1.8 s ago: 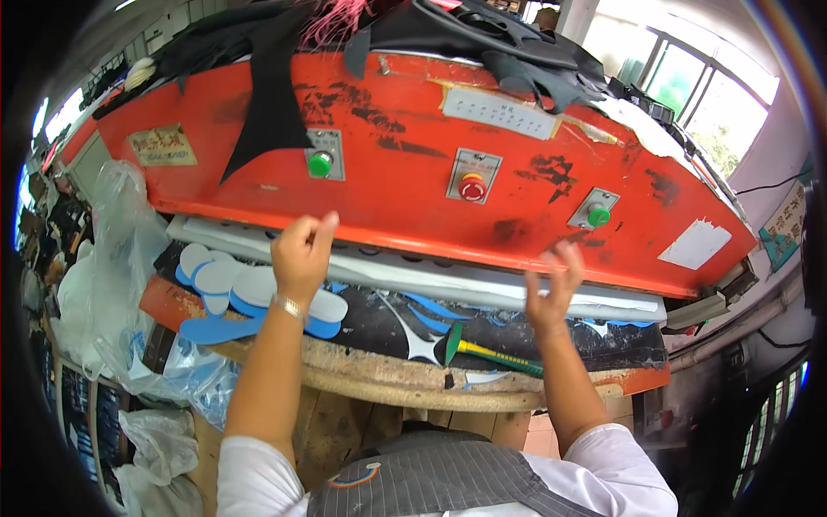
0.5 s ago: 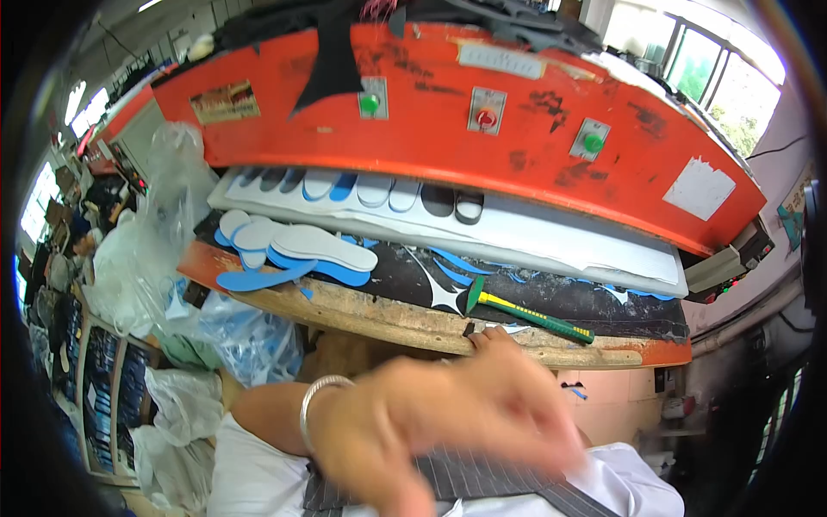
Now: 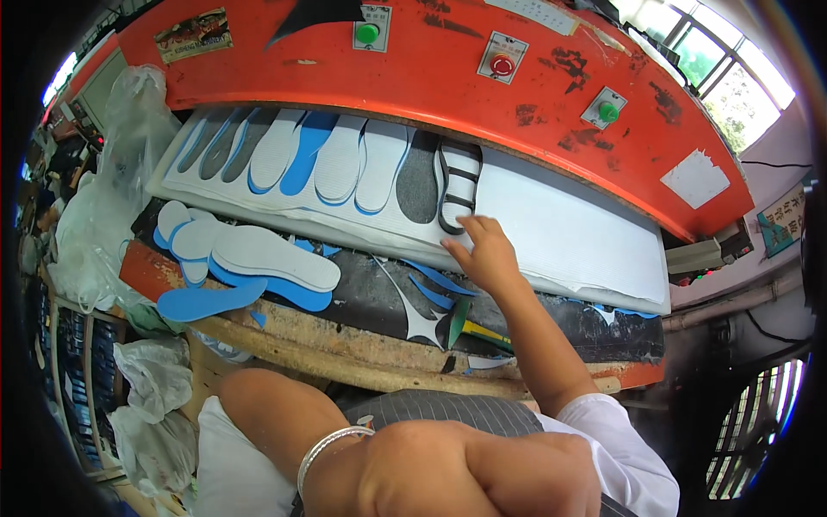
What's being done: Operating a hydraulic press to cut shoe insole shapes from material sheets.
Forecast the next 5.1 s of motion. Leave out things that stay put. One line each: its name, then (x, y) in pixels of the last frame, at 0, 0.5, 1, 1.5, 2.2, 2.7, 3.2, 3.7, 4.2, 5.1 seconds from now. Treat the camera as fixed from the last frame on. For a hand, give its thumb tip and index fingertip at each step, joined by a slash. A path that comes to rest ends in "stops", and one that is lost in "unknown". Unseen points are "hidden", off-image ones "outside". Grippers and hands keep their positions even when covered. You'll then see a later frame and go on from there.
metal insole cutting die: (459, 185) (465, 185) (477, 193) (519, 257) (510, 285) (518, 252) (562, 216) (576, 240) (578, 244) (527, 212)
blue and white insole: hidden hidden hidden (512, 266) (475, 290) (474, 293) (478, 278) (369, 197) (185, 322) (250, 190)
blue insole: hidden hidden (466, 199) (466, 199) (466, 199) (466, 199) (466, 199) (466, 199) (466, 199) (447, 188)
right hand: (439, 253)/(452, 229) (436, 222)/(453, 206) (479, 222)/(488, 212) (524, 330)/(534, 302) (533, 354)/(515, 332) (553, 308)/(548, 298) (579, 279)/(577, 256) (595, 272)/(601, 256) (560, 264)/(576, 250) (502, 256)/(527, 236)

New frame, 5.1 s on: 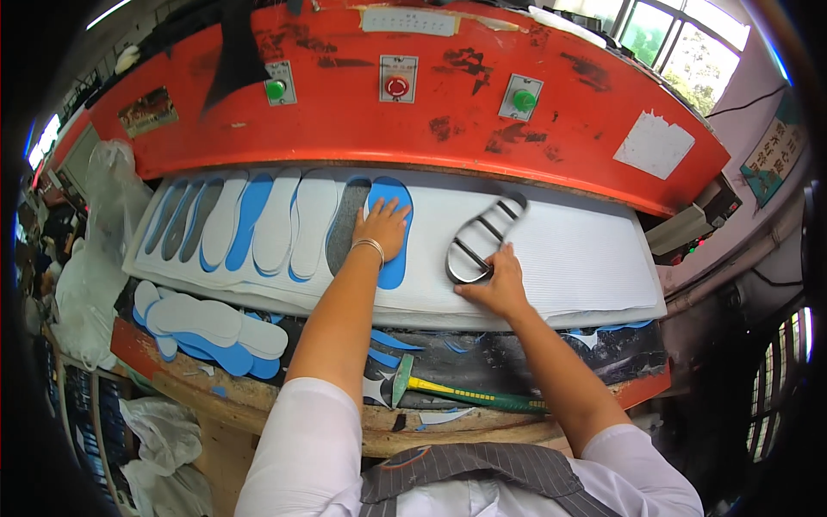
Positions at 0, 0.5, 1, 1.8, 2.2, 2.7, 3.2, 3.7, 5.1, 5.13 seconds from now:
metal insole cutting die: (486, 238) (442, 236) (444, 240) hidden hidden (447, 187) (434, 184) (501, 176) (499, 220) (497, 217)
blue insole: (390, 230) (399, 216) (399, 217) hidden hidden (423, 164) stops
sliding press table with wooden edge: (388, 375) (388, 375) (388, 375) (394, 296) (414, 316) (434, 335) stops
left hand: (403, 226)/(407, 206) (408, 274)/(411, 251) (406, 257)/(406, 233) (388, 301)/(383, 305) (425, 356)/(411, 361) (442, 265)/(438, 256) (437, 220)/(431, 218) (444, 259)/(429, 236) (463, 208)/(460, 203) (462, 210)/(459, 207)
right hand: (460, 289)/(487, 263) (449, 304)/(459, 262) (450, 291)/(461, 239) (480, 322)/(492, 301) (477, 386)/(492, 360) (465, 257)/(466, 237) (404, 189)/(394, 184) (488, 158)/(486, 149) (491, 278)/(501, 234) (491, 277)/(501, 233)

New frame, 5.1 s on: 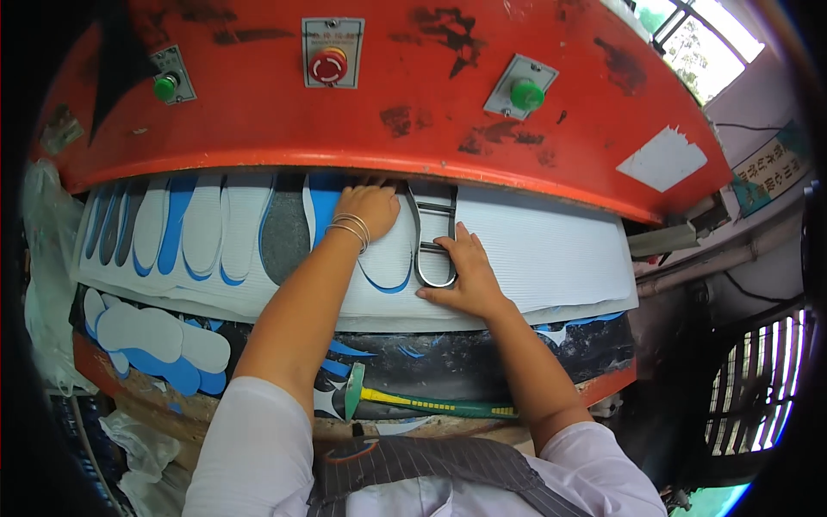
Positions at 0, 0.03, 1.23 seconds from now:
sliding press table with wooden edge: (362, 381) (362, 381) (347, 342)
left hand: (390, 201)/(388, 190) (389, 204)/(386, 194) (417, 404)/(408, 398)
right hand: (423, 294)/(437, 239) (423, 294)/(437, 237) (447, 406)/(448, 385)

